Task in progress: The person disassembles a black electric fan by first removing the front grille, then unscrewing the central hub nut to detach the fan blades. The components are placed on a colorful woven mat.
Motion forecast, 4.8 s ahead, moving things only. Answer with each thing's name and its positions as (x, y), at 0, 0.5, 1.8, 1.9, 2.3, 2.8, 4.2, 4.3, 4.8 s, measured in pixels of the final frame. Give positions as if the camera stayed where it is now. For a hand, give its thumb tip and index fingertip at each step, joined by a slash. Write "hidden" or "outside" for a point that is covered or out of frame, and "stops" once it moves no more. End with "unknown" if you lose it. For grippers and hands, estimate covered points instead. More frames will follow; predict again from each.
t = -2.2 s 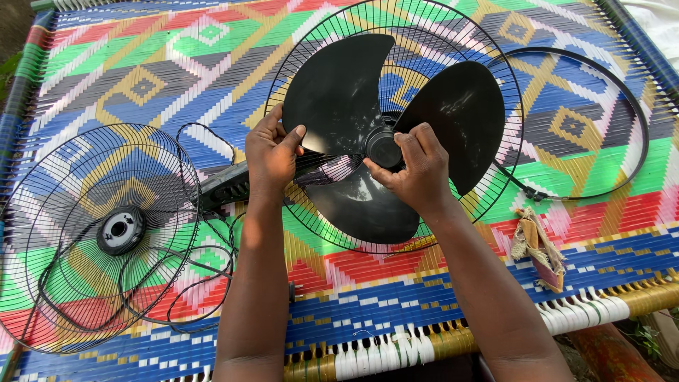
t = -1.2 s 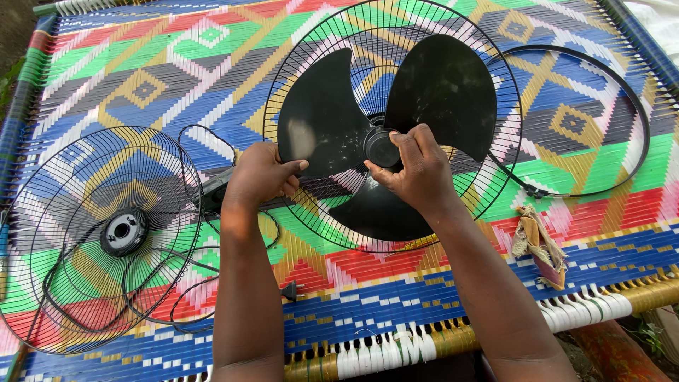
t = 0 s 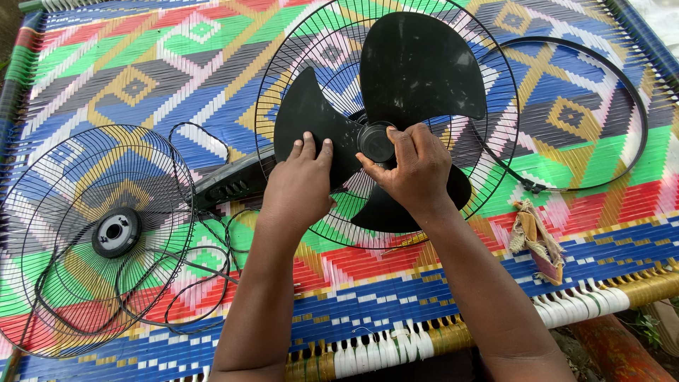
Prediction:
left hand: (330, 204)/(326, 138) (376, 251)/(370, 226) (321, 188)/(315, 139) (326, 189)/(320, 146) (346, 203)/(340, 181) (353, 178)/(347, 163) (369, 208)/(358, 188) (368, 192)/(355, 175) (364, 208)/(336, 183)

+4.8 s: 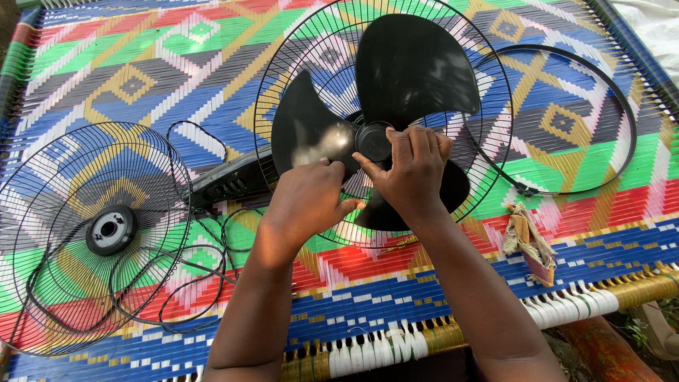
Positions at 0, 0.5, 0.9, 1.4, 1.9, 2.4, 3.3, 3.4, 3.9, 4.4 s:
left hand: (362, 207)/(335, 182) (377, 230)/(356, 211) (356, 190)/(328, 178) (349, 207)/(320, 185) (366, 235)/(356, 211) (384, 261)/(403, 226) (346, 170)/(339, 120) (347, 180)/(338, 128) (359, 209)/(342, 158) (379, 232)/(363, 205)

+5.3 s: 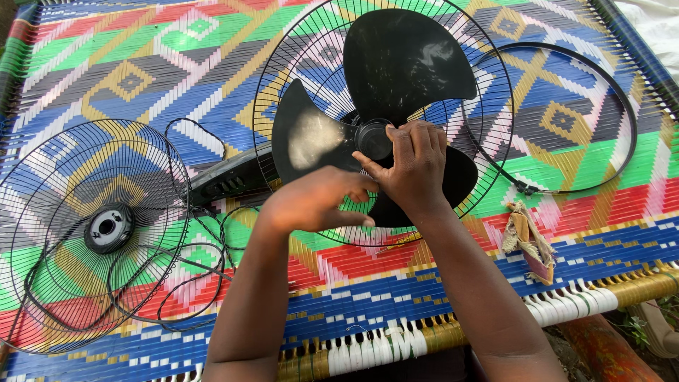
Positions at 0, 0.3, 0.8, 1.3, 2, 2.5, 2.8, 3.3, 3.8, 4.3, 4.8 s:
left hand: (370, 227)/(378, 188) (339, 171)/(329, 121) (335, 198)/(313, 144) (355, 212)/(329, 195) (379, 226)/(366, 215) (346, 176)/(330, 120) (343, 197)/(329, 127) (360, 215)/(335, 163) (373, 238)/(363, 200) (390, 257)/(397, 221) (391, 257)/(395, 220)

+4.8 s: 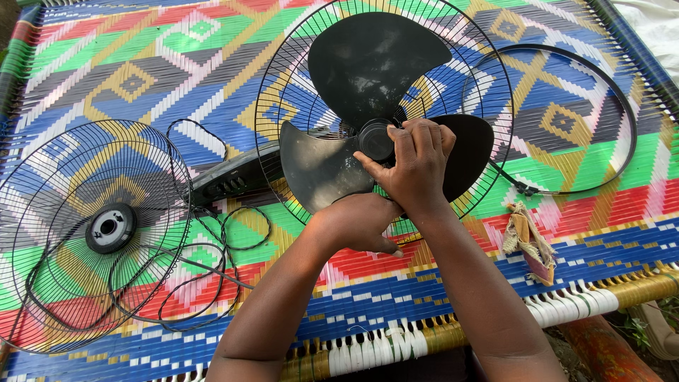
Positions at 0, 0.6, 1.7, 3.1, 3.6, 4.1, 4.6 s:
left hand: (392, 258)/(395, 220) (392, 257)/(400, 218) (356, 218)/(345, 182) (356, 207)/(344, 175) (365, 224)/(364, 202) (387, 250)/(397, 219) (360, 175)/(349, 144)

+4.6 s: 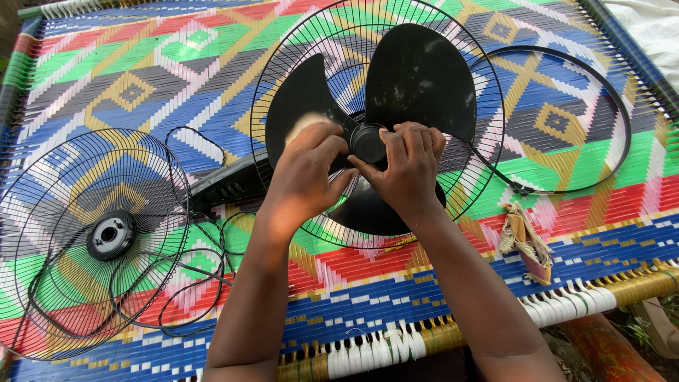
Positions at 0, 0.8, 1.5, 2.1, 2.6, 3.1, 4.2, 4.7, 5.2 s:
left hand: (354, 178)/(343, 148) (362, 213)/(340, 152) (380, 249)/(389, 206) (344, 188)/(331, 146) (344, 206)/(333, 172) (355, 195)/(342, 165) (364, 226)/(362, 189) (349, 199)/(339, 131) (345, 210)/(336, 154)

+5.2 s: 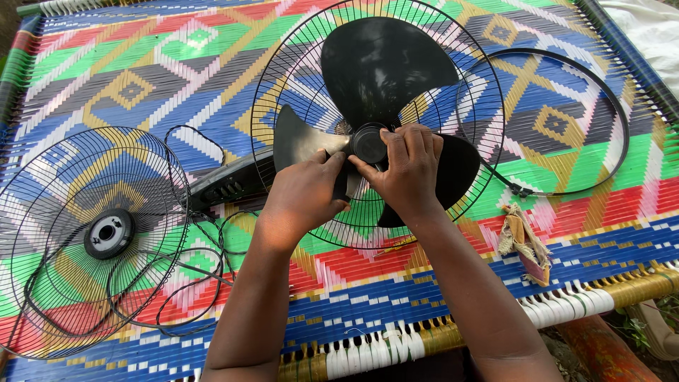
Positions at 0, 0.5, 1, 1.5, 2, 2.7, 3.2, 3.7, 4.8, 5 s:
left hand: (346, 210)/(337, 154) (358, 222)/(352, 185) (354, 174)/(348, 142) (342, 175)/(347, 126) (343, 176)/(347, 127) (377, 168)/(368, 129) (370, 160)/(370, 131) (362, 151)/(359, 141) (373, 170)/(369, 129) (365, 156)/(361, 135)
right hand: (354, 160)/(384, 132) (353, 159)/(384, 133) (353, 159)/(385, 133) (356, 160)/(378, 129) (366, 165)/(365, 126) (375, 170)/(379, 115) (381, 170)/(385, 139) (385, 156)/(382, 133) (382, 161)/(378, 131) (383, 153)/(381, 131)

